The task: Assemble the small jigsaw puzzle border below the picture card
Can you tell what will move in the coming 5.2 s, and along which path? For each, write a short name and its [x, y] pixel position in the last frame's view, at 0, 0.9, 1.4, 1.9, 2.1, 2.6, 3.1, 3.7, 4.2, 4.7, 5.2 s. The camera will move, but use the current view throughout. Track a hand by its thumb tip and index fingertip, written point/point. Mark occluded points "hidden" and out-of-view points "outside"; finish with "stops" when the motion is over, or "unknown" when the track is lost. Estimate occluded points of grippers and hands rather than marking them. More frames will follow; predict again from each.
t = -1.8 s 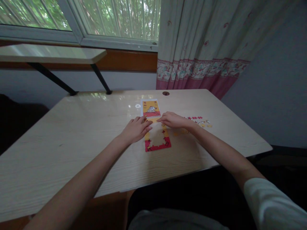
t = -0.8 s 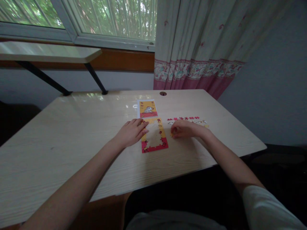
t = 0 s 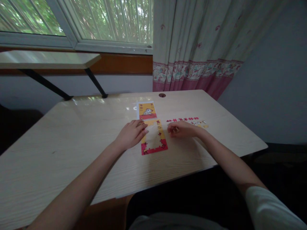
yellow puzzle piece: [169, 132] [155, 131] [161, 122] [157, 122] [156, 123] [156, 123] [155, 123] [156, 123] [156, 123] hidden hidden
left hand: [147, 131]/[147, 127] [152, 132]/[152, 134] [149, 130]/[150, 128] [151, 131]/[152, 126] [151, 130]/[152, 126] [152, 130]/[153, 125] [153, 131]/[154, 126] [153, 131]/[153, 126] [152, 131]/[153, 125] [152, 132]/[154, 126] [158, 131]/[161, 126]
right hand: [172, 135]/[170, 134] [158, 134]/[157, 130] [163, 125]/[161, 122] [157, 123]/[157, 122] [157, 124]/[157, 122] [157, 123]/[157, 123] [156, 122]/[158, 123] [156, 123]/[156, 122] [158, 121]/[157, 121] [195, 110]/[194, 111] [204, 111]/[203, 112]

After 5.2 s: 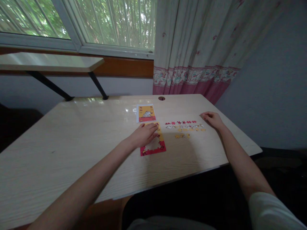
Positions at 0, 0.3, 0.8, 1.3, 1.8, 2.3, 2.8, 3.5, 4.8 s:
yellow and white puzzle piece: hidden hidden [203, 129] [203, 129] [203, 129] [201, 128] [198, 130] [188, 120] [199, 129]
left hand: [157, 134]/[160, 128] [155, 134]/[158, 127] [139, 135]/[141, 126] [142, 139]/[141, 126] stops
right hand: [202, 114]/[201, 115] [201, 115]/[200, 116] [200, 116]/[199, 117] [199, 117]/[198, 118] [200, 119]/[199, 119] [200, 128]/[201, 128] [198, 133]/[197, 130] [189, 122]/[189, 119] [200, 128]/[200, 128]

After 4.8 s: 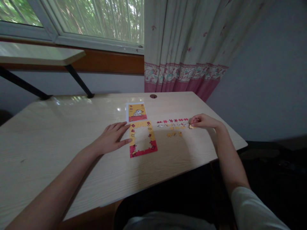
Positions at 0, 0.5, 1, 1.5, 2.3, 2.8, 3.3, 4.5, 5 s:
yellow puzzle piece: [185, 127] [185, 127] [183, 127] [184, 130] [184, 129] [183, 129] [158, 126] [139, 128] [139, 128]
right hand: [192, 126]/[192, 125] [188, 128]/[190, 127] [185, 128]/[182, 128] [185, 131]/[187, 130] [185, 132]/[187, 130] [184, 132]/[185, 130] [160, 129]/[159, 126] [139, 128]/[143, 125] [138, 129]/[140, 126]

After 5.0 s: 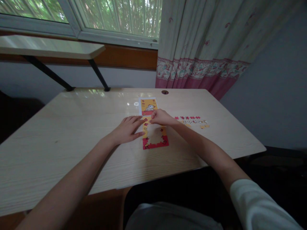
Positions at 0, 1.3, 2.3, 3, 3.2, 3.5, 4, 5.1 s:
right hand: [150, 123]/[151, 120] [196, 113]/[196, 114] [182, 134]/[182, 133] stops

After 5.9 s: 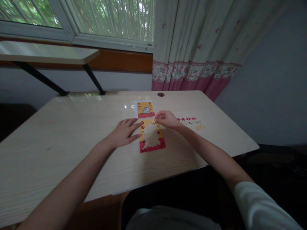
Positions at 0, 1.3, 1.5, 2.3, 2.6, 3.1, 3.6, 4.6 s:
yellow puzzle piece: [153, 122] [146, 126] [151, 124] [153, 123] [177, 119] [192, 128] hidden hidden
yellow puzzle piece: hidden hidden hidden hidden hidden [186, 127] [185, 127] [162, 127]
left hand: [141, 135]/[142, 124] [145, 127]/[144, 130] [144, 128]/[144, 126] [142, 129]/[142, 126] [142, 128]/[142, 126] [142, 129]/[142, 126] [141, 129]/[142, 126] [146, 129]/[146, 130]
right hand: [155, 121]/[156, 120] [147, 129]/[146, 126] [152, 126]/[152, 124] [154, 124]/[154, 122] [178, 121]/[177, 119] [194, 129]/[192, 127] [185, 128]/[186, 128] [163, 130]/[163, 128]

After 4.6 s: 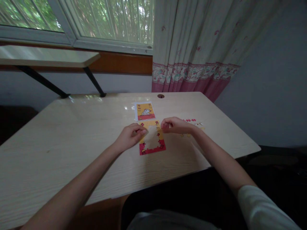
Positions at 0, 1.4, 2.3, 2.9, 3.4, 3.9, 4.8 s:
yellow puzzle piece: [162, 128] [154, 123] [154, 126] [176, 126] [174, 133] stops
right hand: [163, 132]/[163, 130] [155, 126]/[155, 122] [155, 127]/[155, 125] [177, 128]/[177, 127] [193, 123]/[192, 123] [208, 121]/[207, 122] [205, 127]/[204, 127]

